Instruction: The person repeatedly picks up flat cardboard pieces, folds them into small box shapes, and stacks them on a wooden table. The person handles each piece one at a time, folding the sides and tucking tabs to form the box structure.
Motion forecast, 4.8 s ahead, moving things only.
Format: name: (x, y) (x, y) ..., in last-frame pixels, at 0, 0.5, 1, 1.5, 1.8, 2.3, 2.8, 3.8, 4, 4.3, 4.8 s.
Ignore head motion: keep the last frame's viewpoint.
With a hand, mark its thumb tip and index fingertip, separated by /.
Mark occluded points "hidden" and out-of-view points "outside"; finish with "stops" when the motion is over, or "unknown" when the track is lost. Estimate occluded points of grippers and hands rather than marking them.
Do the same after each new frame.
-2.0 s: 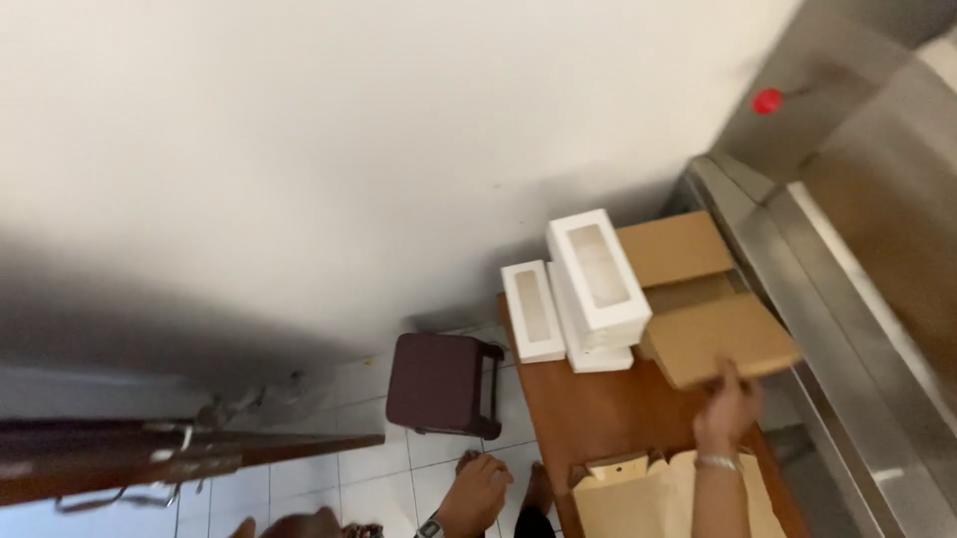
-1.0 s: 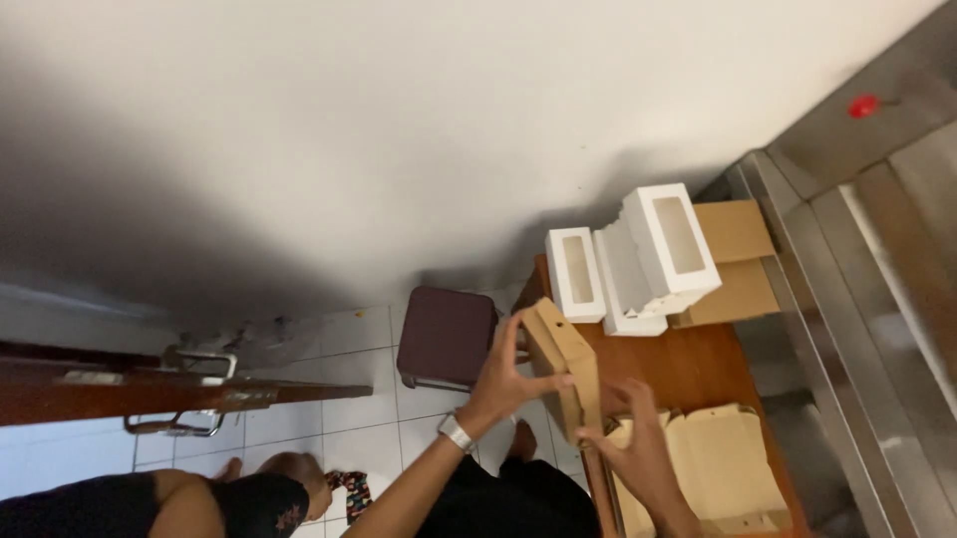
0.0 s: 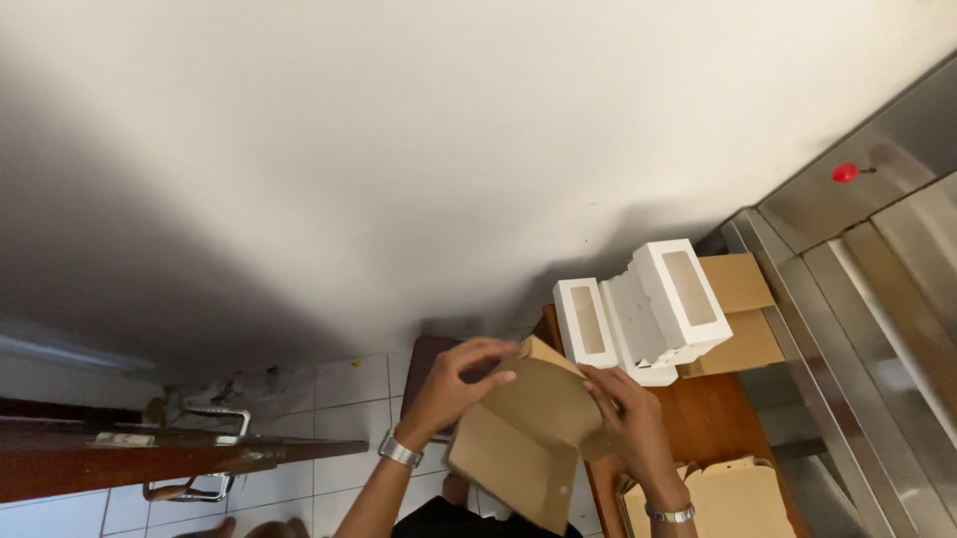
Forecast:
brown cardboard box: (526, 430) (536, 427) (525, 399) (503, 408) (467, 396) (453, 419) (455, 406) (464, 391) (459, 403) (452, 407) (458, 370)
left hand: (512, 375)/(518, 350) (489, 372)/(497, 359) (496, 393)/(496, 386) (477, 390)/(477, 390) (425, 370)/(430, 365) (382, 342)/(379, 338) (506, 390)/(508, 393) (507, 412)/(499, 387) (506, 411)/(501, 392) (514, 409)/(511, 403) (493, 362)/(485, 362)
right hand: (588, 386)/(577, 365) (515, 391)/(517, 392) (516, 386)/(511, 395) (517, 388)/(517, 383) (529, 375)/(538, 358) (534, 380)/(535, 373) (513, 398)/(518, 395) (509, 409)/(525, 382) (503, 418)/(521, 383) (514, 413)/(529, 389) (493, 423)/(520, 394)

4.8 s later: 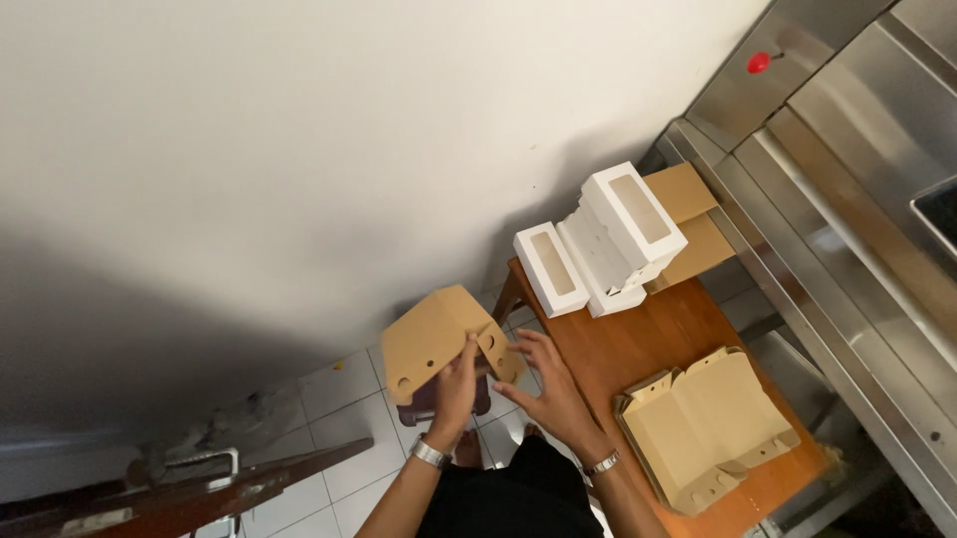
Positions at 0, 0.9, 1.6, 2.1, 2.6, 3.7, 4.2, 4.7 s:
brown cardboard box: (444, 344) (483, 339) (494, 360) (564, 376) (633, 374) (641, 405) (644, 426) (623, 407)
left hand: (477, 326)/(468, 329) (485, 344)/(483, 361) (556, 348)/(551, 325) (613, 354)/(611, 340) (620, 333)/(617, 329) (667, 398)/(664, 386) (685, 403)/(678, 394) (642, 404)/(643, 389)
right hand: (491, 384)/(510, 349) (522, 355)/(524, 347) (546, 357)/(566, 323) (612, 358)/(614, 350) (658, 392)/(658, 361) (670, 395)/(661, 380) (678, 403)/(669, 390) (655, 398)/(647, 395)

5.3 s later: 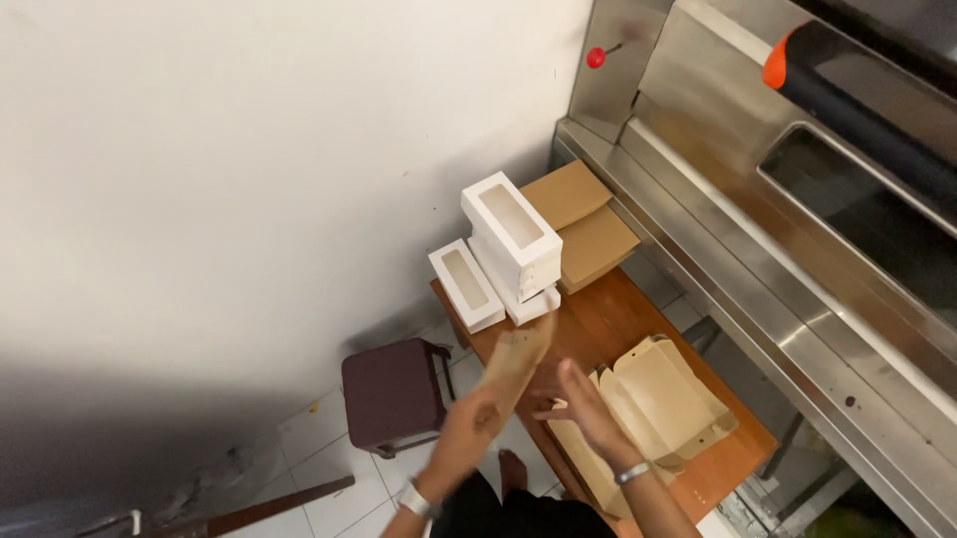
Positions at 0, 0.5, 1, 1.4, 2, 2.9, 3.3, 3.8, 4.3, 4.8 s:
brown cardboard box: (508, 374) (535, 411) (566, 414) (668, 418) (638, 426) stops
brown cardboard box: (595, 247) (595, 247) (595, 247) (595, 247) (595, 247) (595, 247) (591, 246) (556, 380) (440, 387) (367, 429)
left hand: (493, 421)/(508, 397) (455, 394)/(445, 378) (457, 394)/(474, 374) (583, 460)/(585, 461) (560, 438)/(546, 444) (502, 457)/(532, 428) (443, 487)/(437, 468) (526, 470)/(470, 382) (472, 440)/(379, 344) (355, 432)/(326, 357)
right hand: (562, 362)/(547, 350) (616, 388)/(616, 382) (660, 415)/(654, 398) (669, 486)/(683, 481) (632, 508)/(646, 534) (627, 335)/(618, 367) (574, 262)/(588, 277) (572, 395)/(562, 394) (472, 389)/(483, 476) (379, 473)/(381, 415)

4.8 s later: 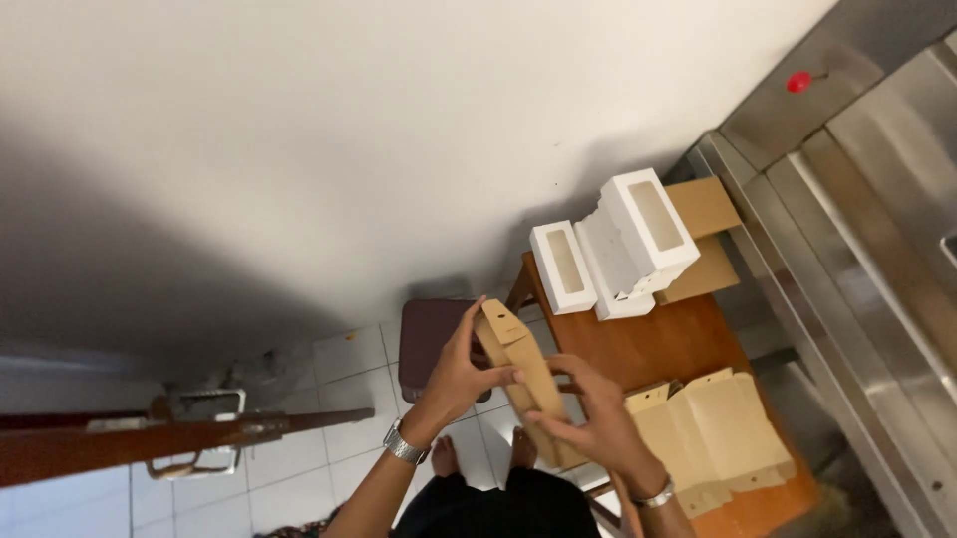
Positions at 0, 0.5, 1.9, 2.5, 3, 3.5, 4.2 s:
brown cardboard box: (520, 374) (605, 371) (720, 333) (634, 369) (701, 379) (687, 345) (670, 303)
left hand: (526, 374)/(484, 296) (584, 391)/(571, 291) (678, 326)/(676, 330) (577, 283)/(564, 273) (708, 348)/(690, 324) (669, 310)/(652, 318) (701, 327)/(697, 299)
right hand: (527, 416)/(535, 364) (632, 385)/(650, 362) (679, 321)/(681, 321) (718, 339)/(721, 325) (698, 346)/(712, 338) (683, 374)/(699, 326) (714, 310)/(721, 301)

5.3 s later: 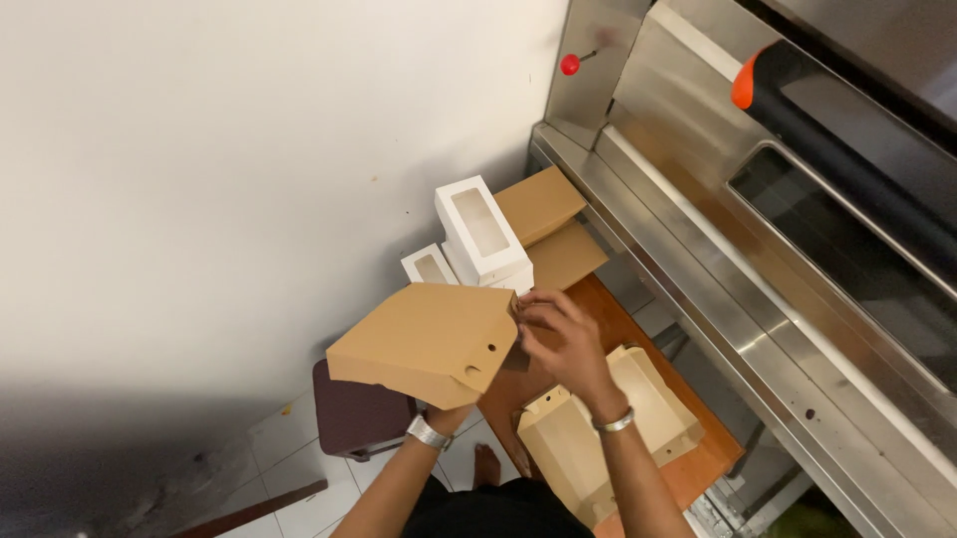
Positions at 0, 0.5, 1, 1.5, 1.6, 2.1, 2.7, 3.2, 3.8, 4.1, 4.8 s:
brown cardboard box: (431, 344) (428, 304) (435, 309) (441, 323) (449, 320) (438, 355) (462, 412) (468, 394) (431, 386) (441, 367) (442, 367)
left hand: (488, 317)/(480, 295) (468, 304)/(453, 278) (506, 343)/(472, 284) (501, 348)/(461, 283) (479, 338)/(434, 277) (374, 290)/(394, 276) (517, 350)/(507, 315) (490, 344)/(483, 323) (505, 366)/(449, 281) (483, 363)/(445, 294) (506, 439)/(517, 376)
right hand: (517, 330)/(517, 318) (503, 353)/(502, 325) (500, 357)/(508, 324) (514, 340)/(515, 337) (520, 330)/(524, 318) (518, 353)/(543, 310) (505, 365)/(516, 327) (521, 336)/(526, 327) (495, 341)/(492, 334) (514, 328)/(508, 331) (507, 358)/(510, 355)

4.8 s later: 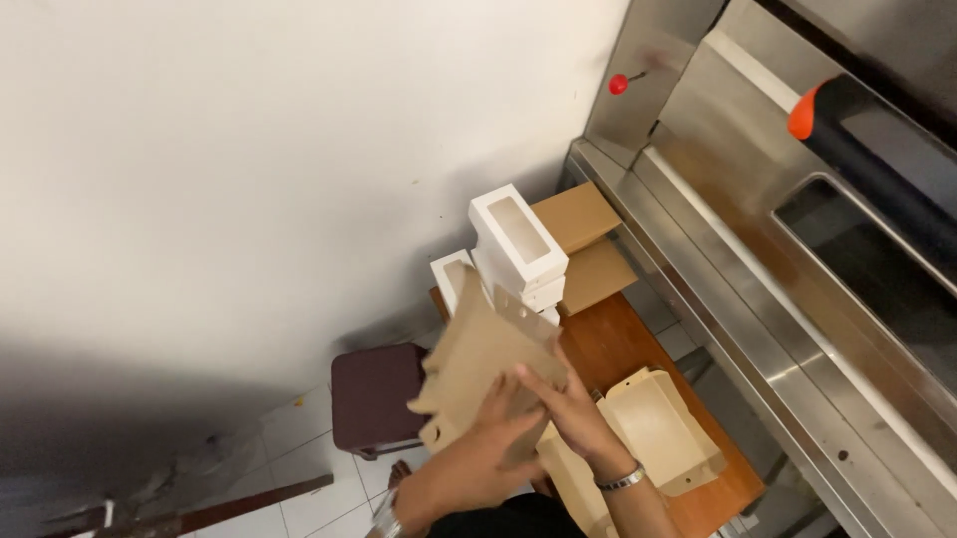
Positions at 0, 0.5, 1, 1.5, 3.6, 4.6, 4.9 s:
brown cardboard box: (486, 366) (545, 421) (604, 421) (645, 440) (637, 448) stops
brown cardboard box: (576, 218) (576, 218) (576, 218) (576, 218) (615, 181) (523, 374) (532, 380)
left hand: (533, 448)/(547, 385) (438, 360)/(436, 345) (568, 343)/(573, 335) (580, 416)/(563, 377) (460, 443)/(463, 436) (513, 386)/(464, 300) (526, 414)/(483, 308)
right hand: (538, 367)/(539, 365) (677, 381)/(634, 377) (656, 404)/(687, 354) (712, 462)/(705, 458) (607, 220)/(628, 216) (552, 418)/(563, 369) (555, 412)/(568, 364)

